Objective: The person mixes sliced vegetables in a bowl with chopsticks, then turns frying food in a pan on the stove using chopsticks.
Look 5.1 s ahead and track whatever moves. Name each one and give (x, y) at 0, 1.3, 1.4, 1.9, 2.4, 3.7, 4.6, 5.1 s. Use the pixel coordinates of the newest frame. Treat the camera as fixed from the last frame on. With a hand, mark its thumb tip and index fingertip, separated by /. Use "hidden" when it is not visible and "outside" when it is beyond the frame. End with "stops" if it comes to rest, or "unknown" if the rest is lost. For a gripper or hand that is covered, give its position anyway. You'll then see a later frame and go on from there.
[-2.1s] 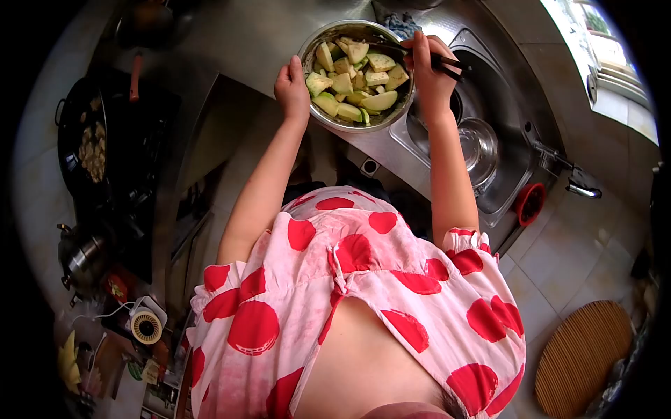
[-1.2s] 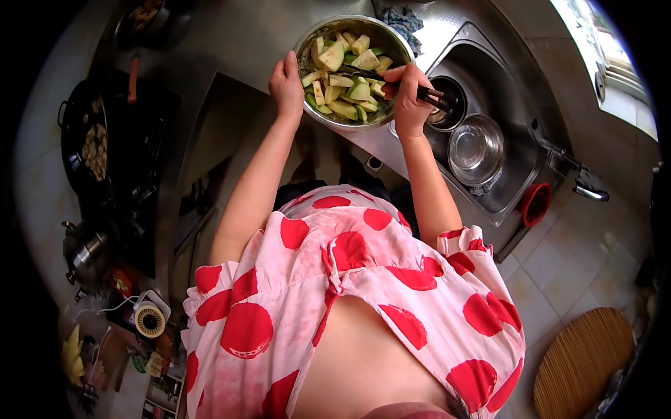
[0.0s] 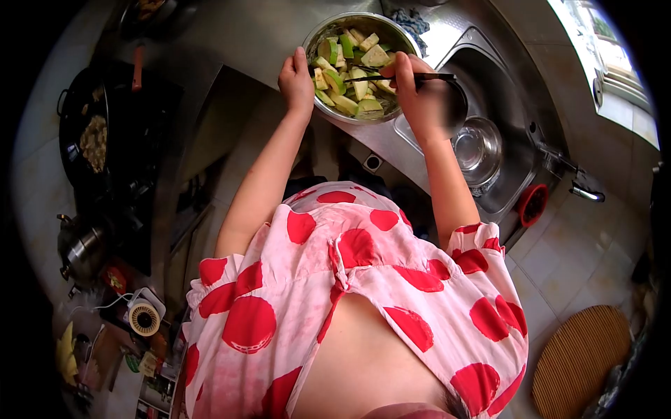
pair of black chopsticks: (401, 78) (401, 96) (415, 84) (419, 60) (405, 109) (394, 50) (434, 55) (425, 91)
right hand: (399, 54)/(385, 72) (414, 84)/(415, 89) (417, 73)/(419, 78) (427, 43)/(414, 53) (414, 91)/(400, 100) (398, 38)/(391, 45) (435, 37)/(423, 43) (421, 73)/(423, 87)

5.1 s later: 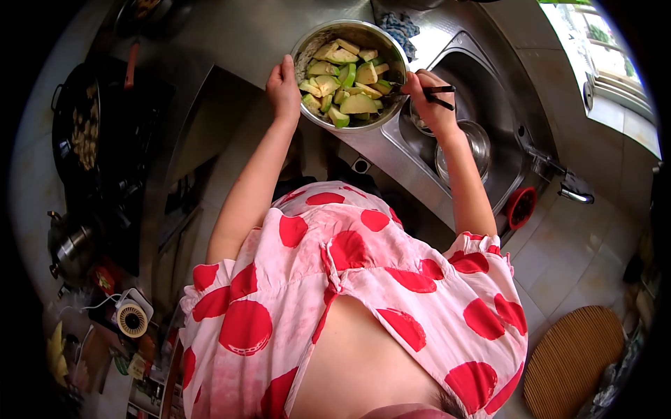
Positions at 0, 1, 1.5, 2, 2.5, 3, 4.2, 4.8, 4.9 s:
pair of black chopsticks: (411, 93) (392, 54) (404, 117) (407, 92) (345, 105) (394, 112) (415, 96) (389, 70) (371, 56)
right hand: (408, 75)/(409, 89) (393, 37)/(383, 49) (400, 101)/(404, 116) (401, 78)/(398, 94) (330, 95)/(340, 103) (398, 89)/(385, 104) (419, 66)/(402, 86) (400, 47)/(382, 60) (363, 38)/(361, 51)

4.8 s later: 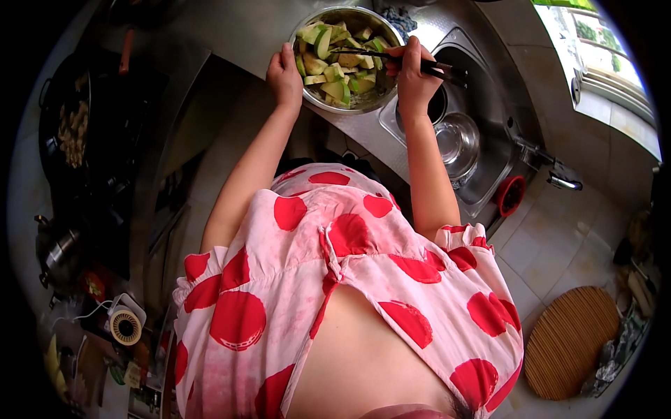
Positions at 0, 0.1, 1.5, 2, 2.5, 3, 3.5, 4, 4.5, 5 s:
pair of black chopsticks: (398, 61) (379, 47) (401, 92) (362, 63) (391, 44) (425, 95) (429, 86) (413, 82) (415, 69) (336, 94)
pale green vegetable wedge: hidden hidden hidden (329, 8) (318, 4) (318, 4) (345, 11) (356, 33) hidden hidden
left hand: (287, 44)/(293, 59) (288, 44)/(294, 60) (291, 44)/(296, 61) (290, 45)/(293, 63) (290, 45)/(292, 64) (303, 10)/(288, 2) (338, 23)/outside (292, 52)/(292, 66) stops
right hand: (410, 39)/(391, 51) (374, 29)/(369, 41) (404, 70)/(392, 85) (348, 45)/(346, 59) (385, 25)/(378, 34) (443, 83)/(421, 90) (444, 78)/(428, 81) (410, 64)/(403, 79) (413, 47)/(398, 61) (316, 79)/(333, 86)

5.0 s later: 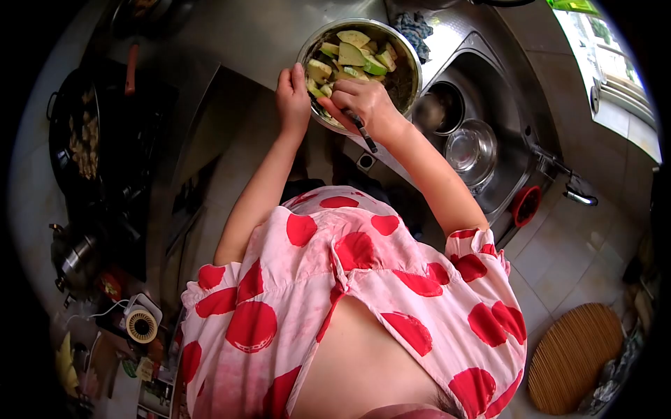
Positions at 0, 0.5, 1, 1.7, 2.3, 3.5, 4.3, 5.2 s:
pair of black chopsticks: (349, 115) (379, 59) (370, 81) (409, 81) (401, 67) (386, 69) (418, 90) (354, 101)
right hand: (328, 99)/(346, 106) (366, 40)/(366, 51) (347, 70)/(362, 78) (419, 57)/(400, 70) (390, 49)/(392, 56) (371, 57)/(369, 59) (409, 66)/(400, 80) (328, 88)/(340, 93)

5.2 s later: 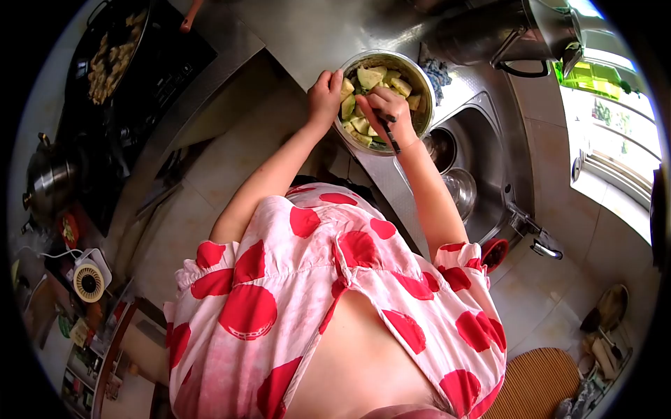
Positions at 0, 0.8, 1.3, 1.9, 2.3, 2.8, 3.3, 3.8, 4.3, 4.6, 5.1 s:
pair of black chopsticks: (380, 116) (427, 129) (424, 105) (411, 128) (403, 104) (383, 139) (420, 95) (407, 105) (447, 115) (432, 130) (418, 116)
right hand: (362, 99)/(370, 106) (426, 110)/(420, 124) (418, 84)/(409, 93) (414, 107)/(398, 118) (392, 85)/(385, 99) (362, 119)/(371, 126) (422, 77)/(411, 85) (402, 84)/(397, 95) (453, 98)/(437, 105) (427, 111)/(423, 126) (413, 89)/(403, 105)

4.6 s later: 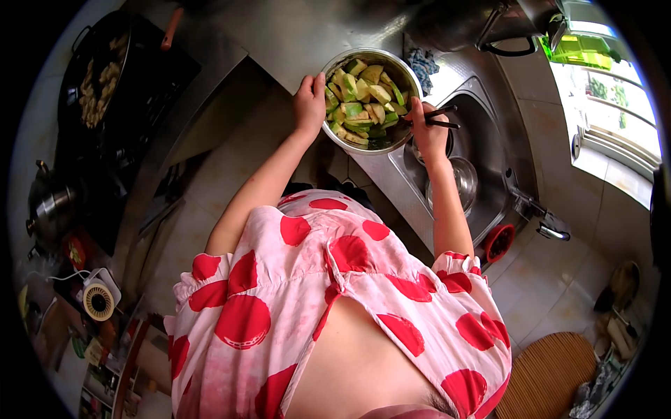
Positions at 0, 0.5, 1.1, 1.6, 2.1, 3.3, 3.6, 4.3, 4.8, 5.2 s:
pair of black chopsticks: (421, 119) (402, 106) (413, 125) (427, 119) (403, 109) (409, 122) (404, 102) (413, 119) (400, 109) (408, 108)
right hand: (414, 101)/(412, 116) (394, 80)/(386, 97) (396, 106)/(402, 119) (421, 98)/(411, 111) (390, 90)/(386, 104) (407, 101)/(394, 117) (418, 83)/(398, 94) (405, 99)/(399, 111) (413, 90)/(394, 101) (400, 89)/(396, 101)

